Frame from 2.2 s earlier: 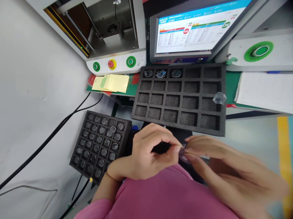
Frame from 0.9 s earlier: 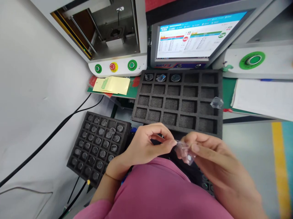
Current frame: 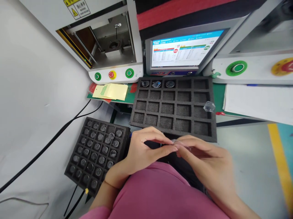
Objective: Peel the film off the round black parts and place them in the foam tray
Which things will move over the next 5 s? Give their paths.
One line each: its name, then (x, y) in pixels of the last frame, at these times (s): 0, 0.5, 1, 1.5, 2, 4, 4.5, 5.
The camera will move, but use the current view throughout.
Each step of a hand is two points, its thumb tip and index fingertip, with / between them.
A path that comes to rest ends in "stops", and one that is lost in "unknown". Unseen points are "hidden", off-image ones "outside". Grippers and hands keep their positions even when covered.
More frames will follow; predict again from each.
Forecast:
clear plastic film with blue tab: (176, 145) (175, 144) (173, 146) (179, 151) (177, 149) (211, 122) stops
round black watch part: hidden hidden hidden hidden hidden (118, 139) (119, 134) (129, 125)
left hand: (180, 150)/(176, 147) (178, 149)/(172, 148) (175, 146)/(168, 148) (175, 152)/(168, 150) (180, 153)/(173, 150) (120, 138)/(116, 135) (121, 134)/(117, 133) (136, 128)/(128, 124)
right hand: (174, 144)/(174, 150) (175, 145)/(175, 150) (171, 148)/(173, 154) (177, 151)/(179, 160) (176, 148)/(178, 157) unknown

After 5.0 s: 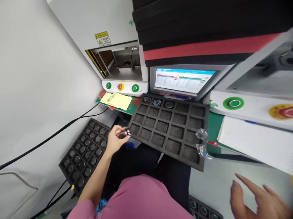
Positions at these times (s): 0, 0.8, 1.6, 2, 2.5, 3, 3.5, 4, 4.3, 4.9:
round black watch part: (123, 134) (149, 129) (195, 148) (205, 150) (150, 118) (157, 104) (157, 102) (153, 121) (142, 127) (110, 129)
round black watch part: (127, 131) (153, 133) (204, 151) (215, 158) (185, 129) (173, 109) (174, 107) (174, 110) stops
left hand: (129, 138)/(122, 133) (145, 134)/(147, 130) (201, 155)/(199, 147) (207, 153)/(211, 148) (151, 117)/(153, 114) (159, 101)/(159, 101) (161, 106)/(161, 100) (155, 115)/(157, 120) (146, 126)/(146, 128) (112, 125)/(112, 127)

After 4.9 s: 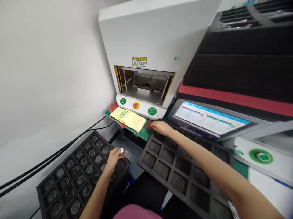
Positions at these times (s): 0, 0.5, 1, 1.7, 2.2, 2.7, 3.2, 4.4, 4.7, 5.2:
round black watch part: (121, 151) (107, 158) (107, 158) (107, 158) (136, 157) (169, 179) outside outside stops
small red sticker: hidden hidden hidden hidden (151, 138) (191, 182) (207, 187) outside outside outside
left hand: (125, 147)/(124, 149) (107, 157)/(107, 157) (108, 157)/(107, 157) (109, 155)/(107, 157) (128, 152)/(141, 152) (170, 197)/(170, 171) outside/(218, 202) outside/(233, 212) outside/(233, 213) outside/(236, 215)
right hand: (149, 130)/(149, 127) (146, 129)/(146, 127) (146, 129)/(146, 127) (144, 128)/(145, 126) (149, 135)/(153, 138) (190, 185)/(189, 185) outside/(202, 188) outside outside outside

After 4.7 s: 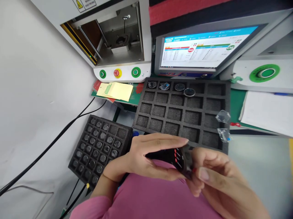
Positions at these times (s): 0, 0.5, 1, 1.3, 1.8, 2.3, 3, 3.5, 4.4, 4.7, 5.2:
round black watch part: (183, 161) (182, 160) (173, 141) (172, 145) (172, 149) (173, 156) (181, 161) (174, 147) (161, 103) stops
small red sticker: (195, 170) (183, 152) (173, 136) (174, 142) hidden hidden hidden hidden hidden hidden hidden
left hand: (186, 182)/(189, 142) (184, 179)/(189, 143) (164, 141)/(184, 137) (173, 142)/(174, 147) (181, 156)/(183, 150) (185, 166)/(187, 164) (179, 147)/(188, 164) (172, 131)/(177, 146) (143, 95)/(142, 96) (140, 98)/(139, 96) (137, 101)/(140, 96)
right hand: (193, 170)/(199, 179) (189, 169)/(195, 176) (204, 155)/(213, 158) (172, 153)/(181, 141) (182, 148)/(174, 145) (193, 156)/(183, 148) (179, 172)/(223, 173) (176, 160)/(190, 153) (142, 93)/(142, 90) (137, 93)/(137, 90) (139, 94)/(139, 91)

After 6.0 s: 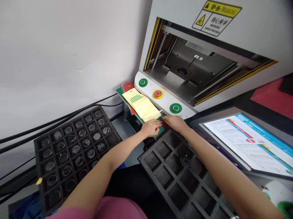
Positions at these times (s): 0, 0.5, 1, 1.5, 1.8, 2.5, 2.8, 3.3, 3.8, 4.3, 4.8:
round black watch part: (218, 167) (218, 167) (218, 162) outside hidden hidden hidden hidden hidden hidden hidden
left hand: (157, 128)/(163, 126) (161, 127)/(162, 124) (165, 124)/(169, 123) outside unknown
right hand: (163, 123)/(164, 120) (198, 133)/(201, 131) (212, 161)/(220, 159) unknown

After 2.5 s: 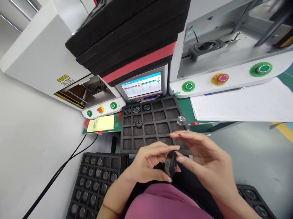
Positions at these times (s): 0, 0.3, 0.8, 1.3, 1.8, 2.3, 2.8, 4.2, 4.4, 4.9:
round black watch part: (171, 164) (173, 163) (178, 169) (175, 169) (170, 164) (163, 164) (167, 165) (158, 172) (156, 170) (145, 167)
small red sticker: (176, 135) (178, 148) (181, 173) (174, 164) (167, 156) (164, 159) hidden hidden hidden hidden
left hand: (175, 185)/(178, 147) (181, 189)/(175, 146) (180, 186)/(179, 150) (174, 183)/(176, 148) (157, 160)/(175, 166) (164, 160)/(171, 161) (167, 169)/(177, 162) (147, 155)/(159, 169) (145, 154)/(157, 167) (131, 148)/(142, 169)
right hand: (176, 152)/(180, 139) (181, 160)/(183, 169) (180, 172)/(188, 187) unknown

